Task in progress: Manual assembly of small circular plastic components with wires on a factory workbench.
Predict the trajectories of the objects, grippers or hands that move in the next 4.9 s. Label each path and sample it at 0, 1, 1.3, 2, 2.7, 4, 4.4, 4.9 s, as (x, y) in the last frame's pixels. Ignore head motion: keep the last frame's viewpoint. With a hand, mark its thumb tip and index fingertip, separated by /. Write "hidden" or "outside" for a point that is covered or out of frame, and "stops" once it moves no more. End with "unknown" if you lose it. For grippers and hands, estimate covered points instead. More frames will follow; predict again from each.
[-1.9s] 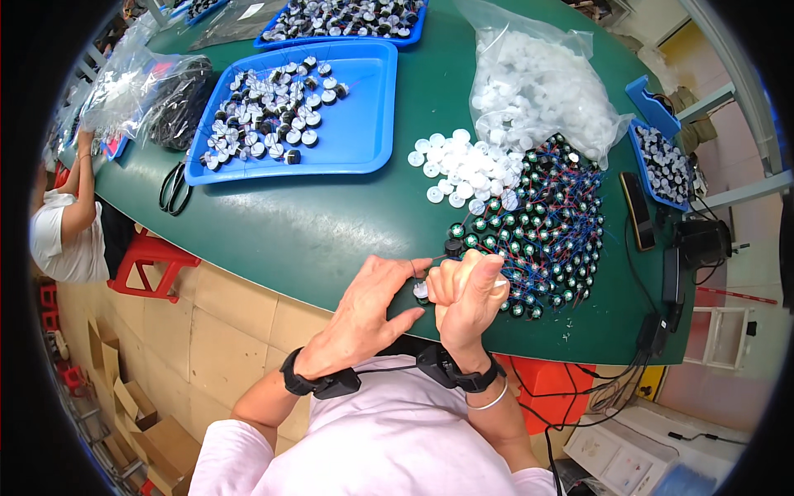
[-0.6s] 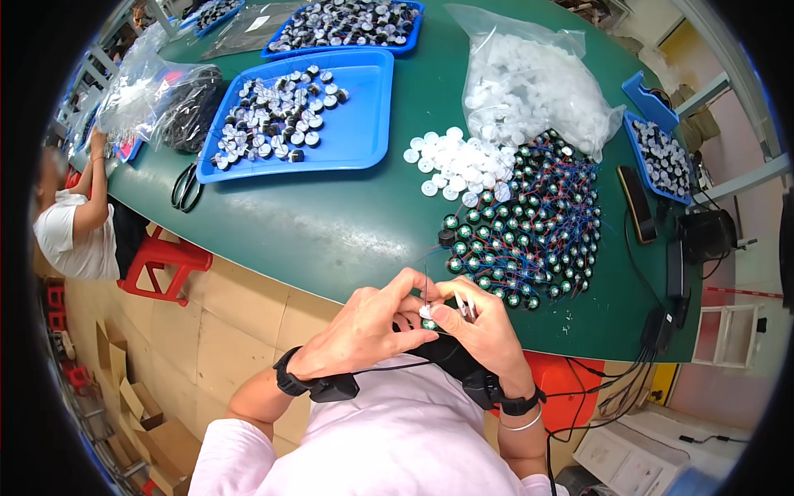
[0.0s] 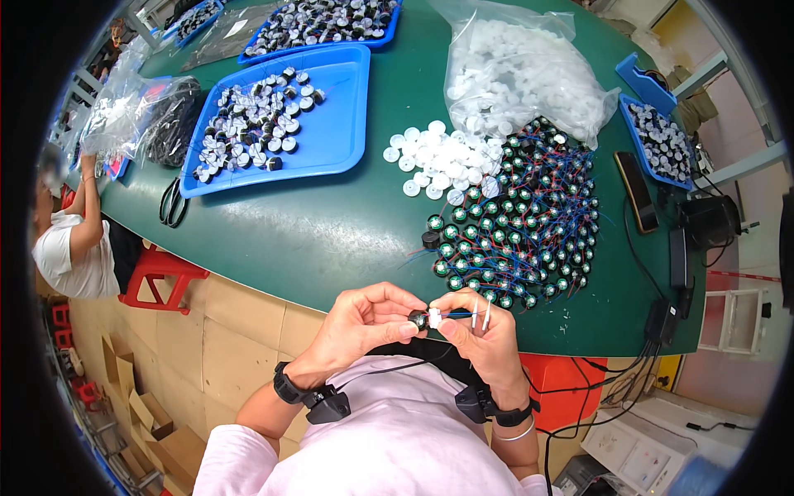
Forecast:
left hand: (412, 329)/(418, 306) (417, 320)/(428, 303) (420, 319)/(430, 302) (421, 313)/(431, 301) (420, 316)/(431, 301) (419, 317)/(427, 299) (421, 316)/(428, 298) (417, 307)/(426, 297)
right hand: (442, 323)/(436, 311) (454, 314)/(443, 304) (458, 314)/(445, 305) (455, 317)/(452, 294) (452, 318)/(448, 301) (440, 320)/(441, 304) (439, 313)/(437, 298) (439, 315)/(435, 294)

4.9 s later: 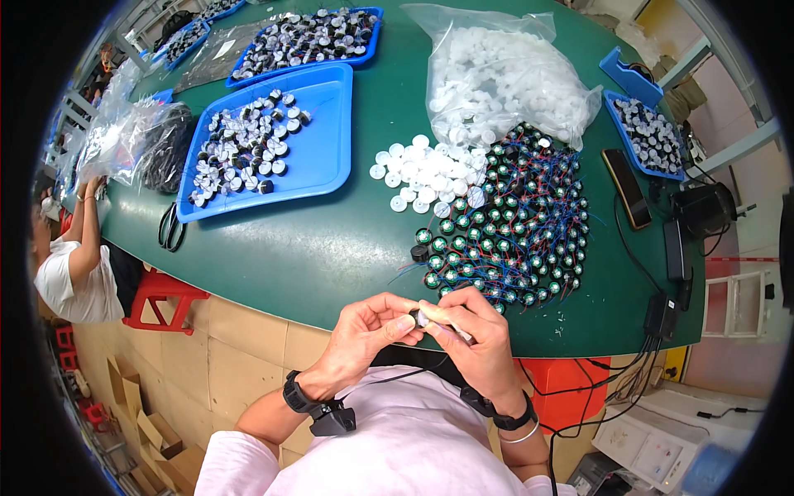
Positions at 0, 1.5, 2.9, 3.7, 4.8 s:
metal tweezers: (463, 335) (459, 331) (473, 325) (479, 328) (479, 327)
right hand: (432, 326)/(427, 307) (425, 325)/(423, 309) (430, 331)/(438, 319) stops

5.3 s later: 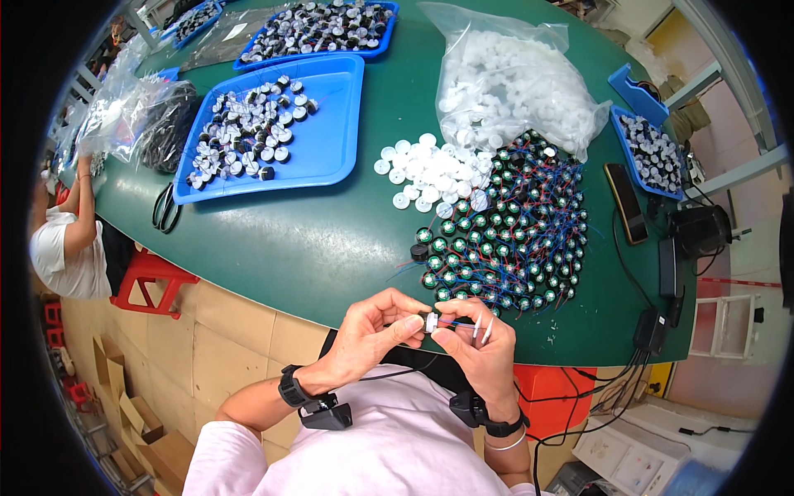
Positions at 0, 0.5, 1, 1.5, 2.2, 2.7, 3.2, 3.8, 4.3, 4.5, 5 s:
metal tweezers: (481, 334) (471, 343) (467, 349) (458, 349) (472, 341) (469, 344) (475, 336) (477, 340) (474, 342) (481, 339) (492, 331)
right hand: (436, 330)/(441, 312) (431, 335)/(433, 323) (437, 339)/(433, 322) (438, 339)/(430, 324) (436, 334)/(434, 320) (430, 335)/(432, 322) (433, 334)/(437, 323) (433, 333)/(439, 320) (432, 332)/(437, 316) (438, 333)/(443, 310) (451, 330)/(449, 315)

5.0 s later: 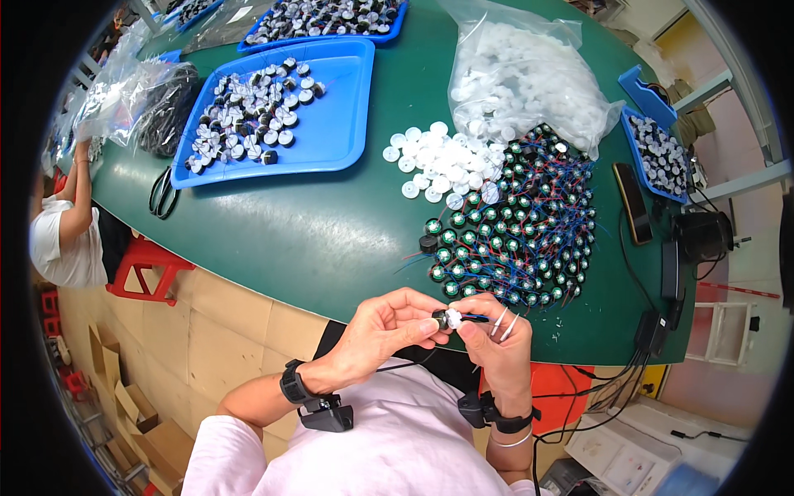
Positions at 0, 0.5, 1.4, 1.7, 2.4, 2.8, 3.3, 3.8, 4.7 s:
right hand: (460, 325)/(457, 309) (474, 307)/(458, 302) (473, 322)/(465, 301) (474, 318)/(464, 299) (467, 317)/(461, 304) (463, 319)/(460, 305) (461, 320)/(461, 306) (458, 318)/(460, 303) (449, 326)/(452, 306)

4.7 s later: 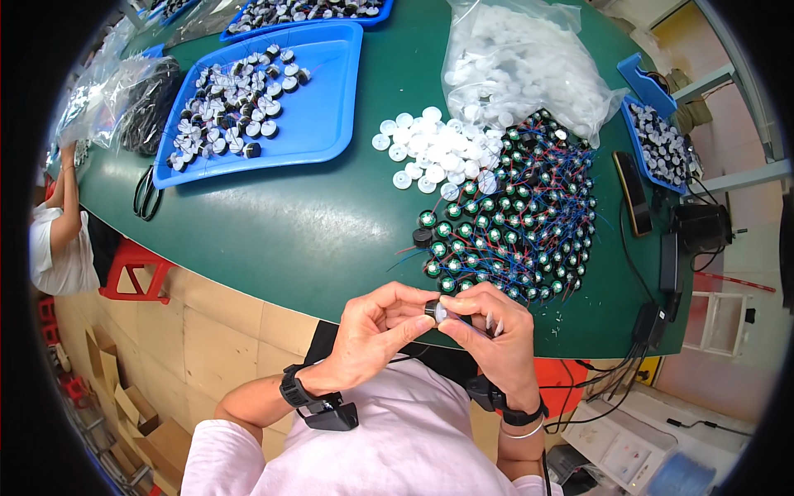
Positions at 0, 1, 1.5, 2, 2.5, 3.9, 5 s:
white round plastic cap: (440, 311) (436, 312) (439, 316) (442, 315) (445, 314) (448, 327) (471, 311)
metal tweezers: (493, 325) (482, 328) (483, 336) (458, 354) (498, 338) (501, 363) (524, 338)
left hand: (426, 323)/(431, 297) (424, 319)/(431, 305) (426, 324)/(431, 306) (424, 322)/(431, 308) (427, 320)/(435, 304) (408, 317)/(439, 300) (422, 313)/(455, 299)
right hand: (445, 325)/(447, 304) (450, 319)/(447, 310) (450, 324)/(448, 309) (449, 330)/(441, 307) (455, 327)/(459, 300) (453, 336)/(457, 311) (486, 318)/(473, 298)

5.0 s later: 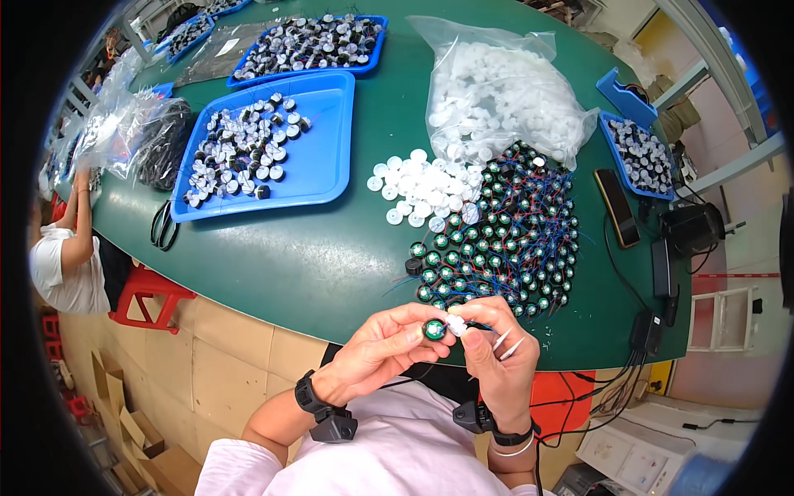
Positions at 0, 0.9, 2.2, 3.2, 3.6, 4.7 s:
black round component with wires: (434, 330) (436, 331) (428, 324) (421, 319) stops
white round plastic cap: (455, 325) (457, 319) (441, 323) (430, 320) stops
metal tweezers: (504, 346) (502, 328) (493, 343) (472, 342) (466, 335) (471, 334)
left hand: (414, 329)/(443, 317) (426, 334)/(435, 318) (420, 331)/(431, 306) (415, 329)/(423, 303) stops
right hand: (468, 330)/(457, 314) (474, 319)/(455, 309) (449, 330)/(447, 309) (438, 329)/(434, 308) (433, 325)/(433, 307) (432, 323)/(435, 312)

